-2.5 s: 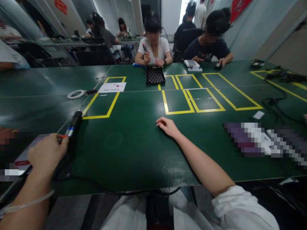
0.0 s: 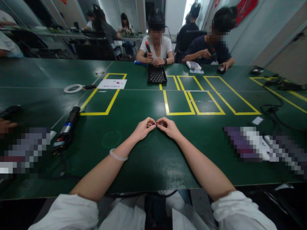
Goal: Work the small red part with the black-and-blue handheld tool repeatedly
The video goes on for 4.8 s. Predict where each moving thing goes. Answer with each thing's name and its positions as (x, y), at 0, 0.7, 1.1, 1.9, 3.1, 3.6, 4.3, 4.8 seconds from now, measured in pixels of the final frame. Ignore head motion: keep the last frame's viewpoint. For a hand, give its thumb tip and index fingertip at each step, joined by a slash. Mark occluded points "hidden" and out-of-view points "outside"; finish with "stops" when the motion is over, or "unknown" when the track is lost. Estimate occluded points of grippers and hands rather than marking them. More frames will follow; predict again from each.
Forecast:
black-and-blue corded electric screwdriver: (67, 128) (67, 128) (67, 128) (67, 128) (67, 128) (67, 128) (66, 128) (78, 125)
left hand: (157, 125)/(156, 124) (156, 126)/(155, 125) (156, 125)/(155, 124) (156, 126)/(155, 124) (147, 132)/(148, 125) unknown

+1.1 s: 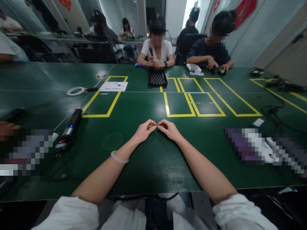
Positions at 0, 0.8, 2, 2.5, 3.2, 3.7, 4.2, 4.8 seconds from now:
black-and-blue corded electric screwdriver: (69, 130) (69, 130) (69, 130) (69, 130) (69, 130) (81, 128) (131, 118) (157, 112)
left hand: (157, 127)/(156, 126) (157, 128)/(156, 126) (148, 134)/(149, 127) unknown
right hand: (158, 127)/(158, 127) (158, 128)/(157, 126) (159, 128)/(158, 126) (158, 129)/(158, 127) (159, 129)/(159, 127) (159, 129)/(158, 127) (159, 129)/(158, 126) (163, 125)/(162, 122)

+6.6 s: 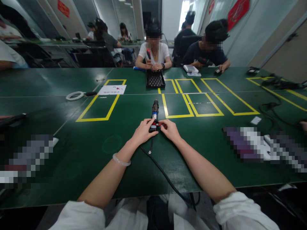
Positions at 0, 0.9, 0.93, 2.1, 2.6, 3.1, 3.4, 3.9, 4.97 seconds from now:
black-and-blue corded electric screwdriver: (154, 116) (150, 115) (149, 116) (72, 137) stops
small red part: (160, 124) (150, 126) (149, 126) (75, 148) (104, 126) (159, 124) stops
left hand: (157, 132)/(155, 118) (154, 125)/(150, 115) (153, 126)/(149, 115) (78, 147)/(71, 150) (107, 129)/(107, 127) (160, 125)/(162, 119) (159, 124)/(159, 121) (159, 126)/(158, 124) (159, 125)/(157, 123)

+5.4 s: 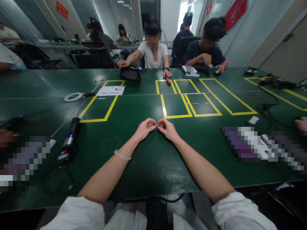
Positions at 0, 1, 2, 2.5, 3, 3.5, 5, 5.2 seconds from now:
black-and-blue corded electric screwdriver: (69, 139) (69, 139) (68, 139) (89, 134) (139, 119) (151, 115) stops
left hand: (157, 127)/(156, 124) (152, 125)/(150, 114) (74, 153)/(66, 142) (97, 150)/(90, 138) (145, 135)/(141, 121) (156, 132)/(152, 118) (158, 125)/(152, 115) (155, 125)/(150, 115)

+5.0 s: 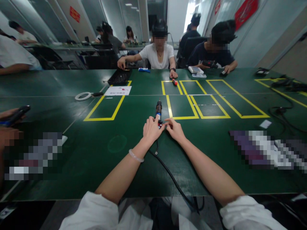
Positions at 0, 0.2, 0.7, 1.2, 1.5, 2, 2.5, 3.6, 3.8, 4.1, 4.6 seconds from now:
black-and-blue corded electric screwdriver: (158, 115) (158, 116) (131, 117) (96, 125) (90, 126) stops
small red part: (161, 125) (159, 126) (132, 126) (98, 134) (91, 137) (88, 130) (159, 125) (162, 125) stops
left hand: (165, 125)/(159, 115) (162, 126)/(157, 115) (135, 126)/(129, 116) (100, 133)/(92, 127) (92, 135)/(86, 131) (94, 130)/(88, 132) (161, 123)/(160, 122) (162, 129)/(161, 125) stops

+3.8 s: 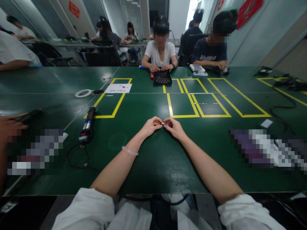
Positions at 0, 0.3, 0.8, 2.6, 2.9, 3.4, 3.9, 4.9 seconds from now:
black-and-blue corded electric screwdriver: (88, 125) (88, 125) (88, 125) (90, 124) (93, 123) (134, 115) (161, 114) (163, 113)
left hand: (163, 127)/(162, 123) (163, 127)/(162, 123) (163, 127)/(162, 123) (93, 139)/(87, 135) (98, 138)/(93, 132) (138, 131)/(133, 121) (163, 129)/(160, 118) (167, 123)/(160, 115)
right hand: (164, 126)/(164, 123) (164, 126)/(164, 124) (164, 126)/(164, 123) (164, 126)/(163, 124) (163, 126)/(163, 124) (164, 125)/(164, 124) (166, 124)/(165, 122) (170, 124)/(168, 120)

